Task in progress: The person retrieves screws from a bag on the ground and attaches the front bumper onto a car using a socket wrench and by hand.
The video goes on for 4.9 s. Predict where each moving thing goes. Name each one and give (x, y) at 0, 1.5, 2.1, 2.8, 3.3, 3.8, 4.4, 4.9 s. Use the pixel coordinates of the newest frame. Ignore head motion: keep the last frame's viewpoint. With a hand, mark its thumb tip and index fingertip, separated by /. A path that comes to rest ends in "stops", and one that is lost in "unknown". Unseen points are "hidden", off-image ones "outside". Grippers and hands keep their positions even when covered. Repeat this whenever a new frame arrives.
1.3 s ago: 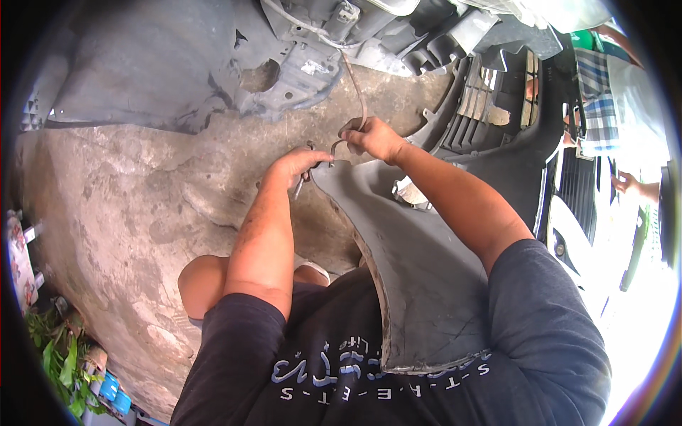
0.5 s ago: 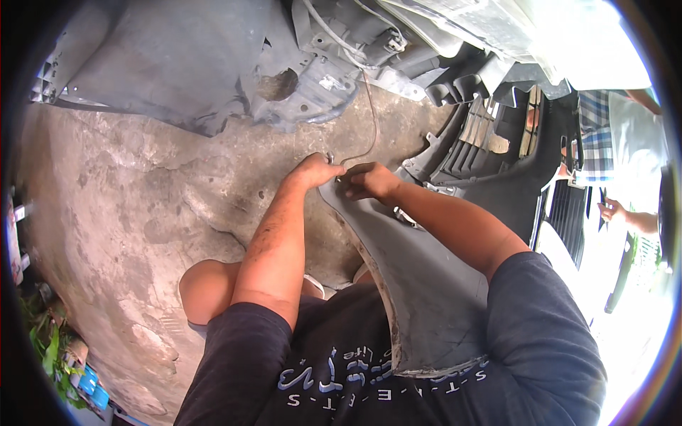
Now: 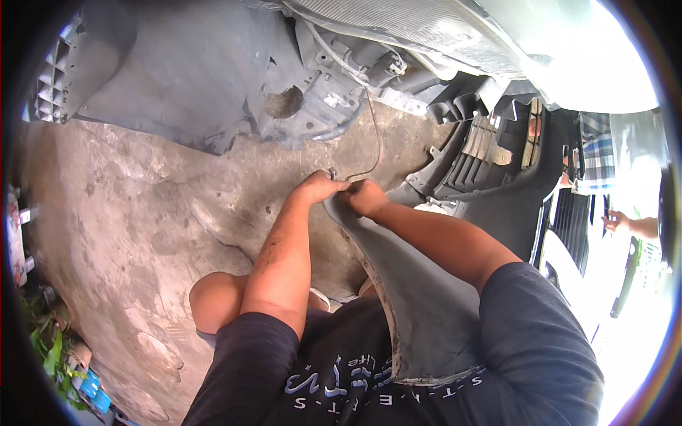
white front bumper with black inside: (490, 215) (572, 111) stops
slim silver wrench: (332, 173) (258, 225) hidden hidden hidden hidden hidden hidden
left hand: (349, 183)/(330, 181) (280, 236)/(256, 235) outside unknown
right hand: (342, 193)/(348, 192) (518, 210)/(507, 207) (560, 320)/(556, 314) (554, 369)/(550, 356) unknown

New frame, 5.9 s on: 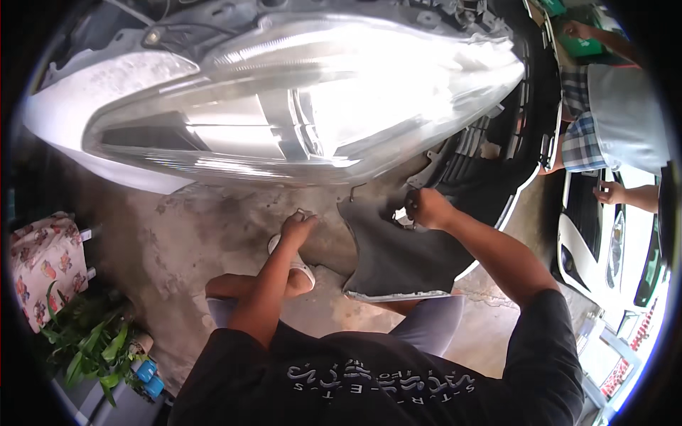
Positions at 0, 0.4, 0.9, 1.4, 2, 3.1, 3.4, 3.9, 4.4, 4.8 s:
white front bumper with black inside: (496, 186) (457, 201) (462, 214) (461, 223) (456, 220) stops
slim silver wrench: (303, 215) (345, 190) (340, 205) (336, 218) stops
left hand: (314, 215)/(311, 214) (355, 190)/(355, 193) stops
right hand: (413, 204)/(412, 200) (365, 203)/(366, 202) (358, 203)/(359, 196) (355, 200)/(360, 196) (360, 198)/(364, 198) (359, 206)/(365, 202) (363, 211)/(364, 201) (365, 207)/(369, 206) (363, 206)/(367, 205) (358, 202)/(364, 201)

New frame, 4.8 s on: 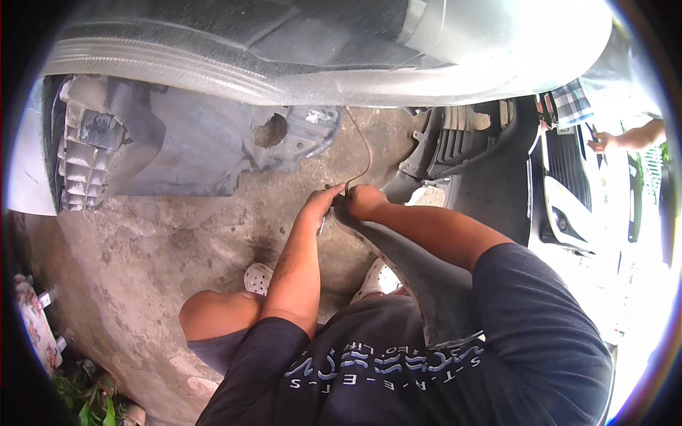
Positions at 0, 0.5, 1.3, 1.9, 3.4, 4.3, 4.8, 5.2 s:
white front bumper with black inside: (492, 189) (497, 184) (497, 175) (498, 184) (496, 186) (496, 186) (493, 183) (492, 182)
slim silver wrench: (322, 224) (332, 184) hidden hidden hidden hidden hidden hidden
left hand: (344, 183)/(343, 193) (336, 195)/(329, 201) (335, 193)/(336, 194) (350, 193)/(350, 197) (339, 178)/(337, 177) (299, 170)/(296, 167) (346, 189)/(346, 193) (346, 190)/(346, 195)
right hand: (349, 201)/(353, 199) (356, 208)/(360, 206) (396, 202)/(394, 201) (390, 210)/(391, 207) (371, 212)/(371, 202) (380, 211)/(382, 212) (372, 208)/(374, 205) (372, 212)/(378, 208)

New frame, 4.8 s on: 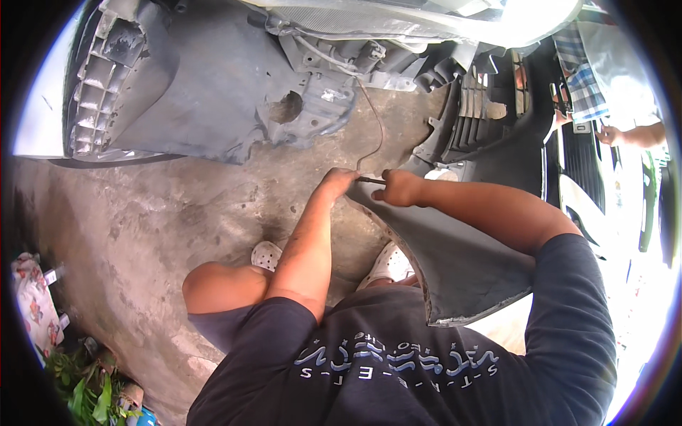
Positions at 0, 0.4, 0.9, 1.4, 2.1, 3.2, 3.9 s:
right hand: (384, 187)/(386, 186) (383, 192)/(390, 188) (390, 193)/(393, 189) (373, 199)/(381, 205) (378, 185)/(381, 194) (367, 188)/(374, 191) (383, 192)/(390, 187)

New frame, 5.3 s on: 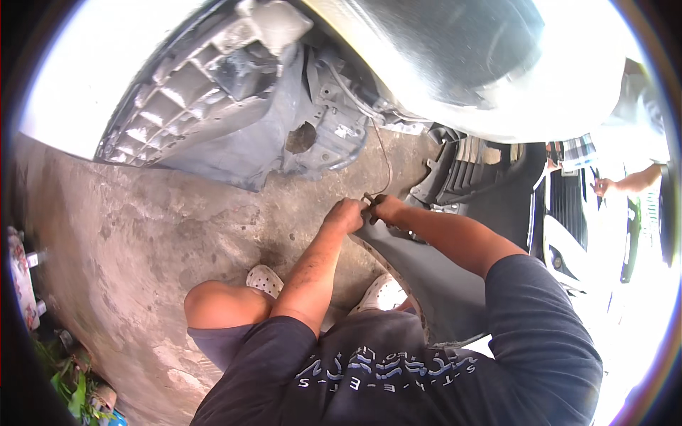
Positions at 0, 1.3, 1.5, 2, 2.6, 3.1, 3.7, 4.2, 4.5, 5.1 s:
white front bumper with black inside: (496, 208) (493, 205) (495, 207) (492, 209) (493, 214) (494, 211) (495, 209) (496, 212) (491, 210) (453, 241)
dark socket wrench: (372, 202) (363, 203) (365, 199) (361, 202) (362, 201) (362, 193) (364, 190) (355, 193) (350, 192) (420, 177)
bent brown wire: (387, 162) (384, 162) (385, 162) (383, 160) (389, 163) (389, 161) (393, 164) (389, 165) (382, 164) (404, 159)
left hand: (357, 212)/(364, 208) (358, 212)/(357, 205) (358, 211)/(357, 202) (353, 207)/(357, 211) (354, 209)/(359, 212) (354, 216)/(360, 209) (360, 213)/(361, 209) (357, 208)/(363, 214) (347, 206)/(356, 211) (321, 207)/(324, 206)
right hand: (372, 214)/(372, 210) (362, 211)/(364, 214) (360, 208)/(366, 207) (359, 209)/(364, 207) (360, 211)/(365, 206) (360, 202)/(360, 201) (364, 203)/(364, 205) (361, 206)/(358, 207) (361, 207)/(355, 206) (424, 214)/(424, 215)

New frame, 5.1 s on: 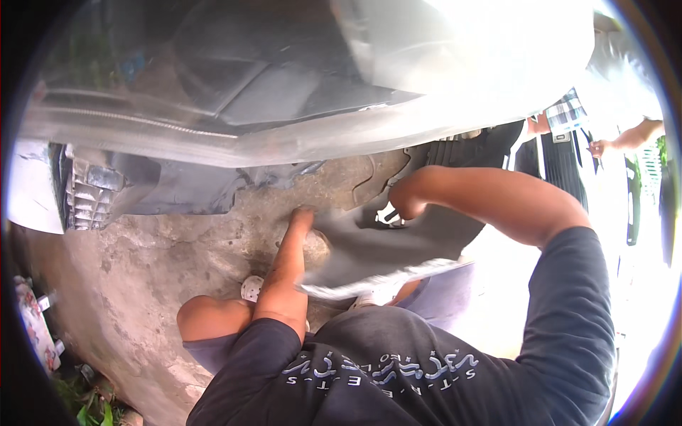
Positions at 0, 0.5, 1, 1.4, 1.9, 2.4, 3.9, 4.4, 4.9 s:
white front bumper with black inside: (442, 234) (479, 221) stops
dark socket wrench: (401, 172) (502, 145) (303, 232) (479, 202) (385, 282) (373, 267) (354, 262) (396, 284) hidden
left hand: (316, 207)/(319, 206) (292, 192)/(296, 191) (293, 173)/(307, 177) (216, 220)/(221, 218) (227, 218)/(219, 217) (108, 214)/(129, 197) (115, 185)/(128, 158) (104, 178)/(99, 162) (113, 200)/(122, 175)
right hand: (413, 208)/(414, 209) (509, 176)/(501, 168) (375, 224)/(344, 212) (494, 231)/(484, 218) (405, 292)/(395, 278) (394, 267)/(382, 260) (368, 268)/(362, 261) (400, 301)/(386, 273) (466, 296)/(473, 281)

